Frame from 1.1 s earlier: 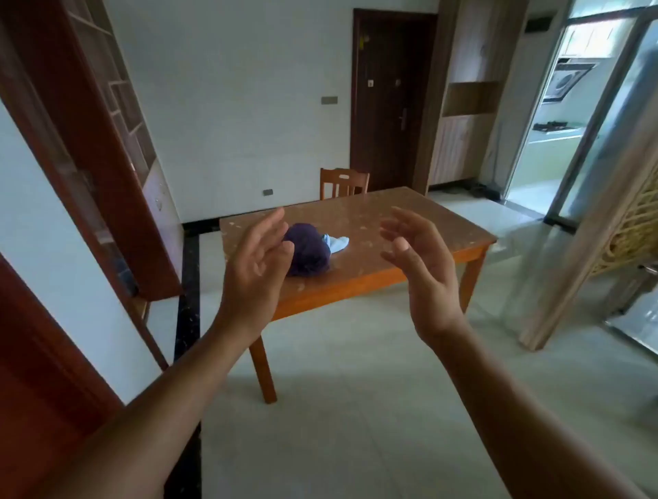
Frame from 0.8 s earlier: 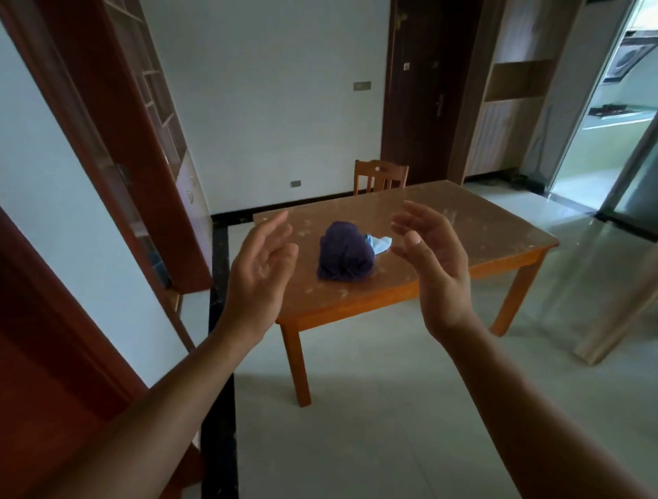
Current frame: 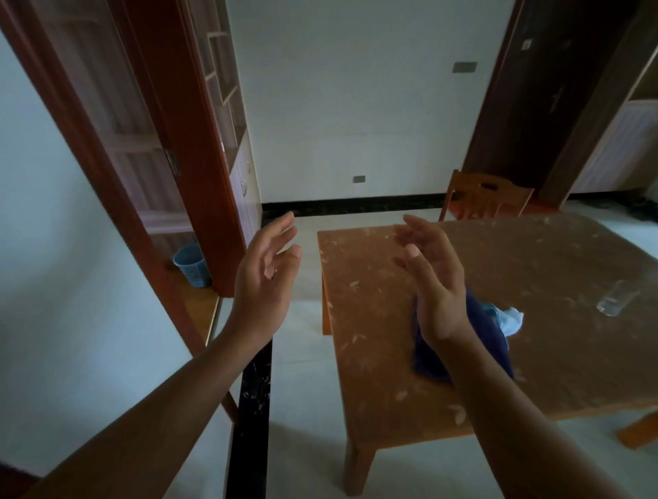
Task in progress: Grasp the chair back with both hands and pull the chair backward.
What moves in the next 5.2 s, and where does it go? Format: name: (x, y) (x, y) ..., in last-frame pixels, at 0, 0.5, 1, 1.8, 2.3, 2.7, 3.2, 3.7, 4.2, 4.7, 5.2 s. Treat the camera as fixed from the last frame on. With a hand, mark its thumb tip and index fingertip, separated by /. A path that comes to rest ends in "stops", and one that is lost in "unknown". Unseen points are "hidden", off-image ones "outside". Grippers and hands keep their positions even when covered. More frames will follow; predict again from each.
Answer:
left hand: (297, 244)/(293, 217) (273, 163)/(275, 153) (298, 128)/(301, 122) (331, 103)/(337, 99) (380, 98)/(387, 95) (422, 93)/(430, 92) (469, 106)/(477, 102) (506, 119)/(515, 120) (520, 129)/(525, 133) (513, 145)/(519, 152) (506, 191)/(502, 194)
right hand: (405, 243)/(401, 220) (336, 170)/(342, 162) (341, 134)/(344, 128) (352, 106)/(359, 106) (395, 108)/(403, 109) (431, 111)/(434, 107) (457, 104)/(464, 107) (482, 117)/(487, 121) (488, 125)/(489, 125) (497, 141)/(486, 147) (469, 179)/(470, 179)

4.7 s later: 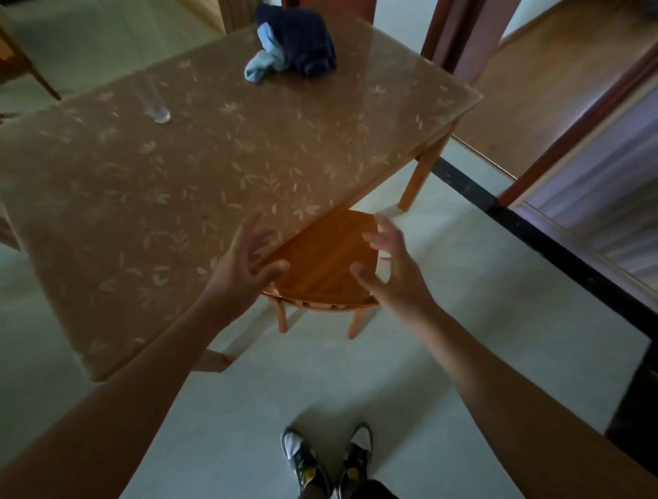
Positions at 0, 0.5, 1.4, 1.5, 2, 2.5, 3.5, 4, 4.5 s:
wooden chair with slatted back: (322, 278) (325, 276) (365, 265) (369, 265) (390, 263) (423, 272) (517, 334) (542, 352) (543, 359)
left hand: (291, 263)/(267, 211) (272, 285)/(280, 286) (386, 291)/(391, 291) (404, 299)/(404, 295) (446, 280)/(449, 279) (505, 293)/(505, 292) outside outside outside
right hand: (349, 264)/(369, 216) (369, 310)/(366, 298) (471, 252)/(463, 250) (480, 249)/(476, 249) (509, 230)/(504, 230) (573, 229)/(566, 233) outside outside outside

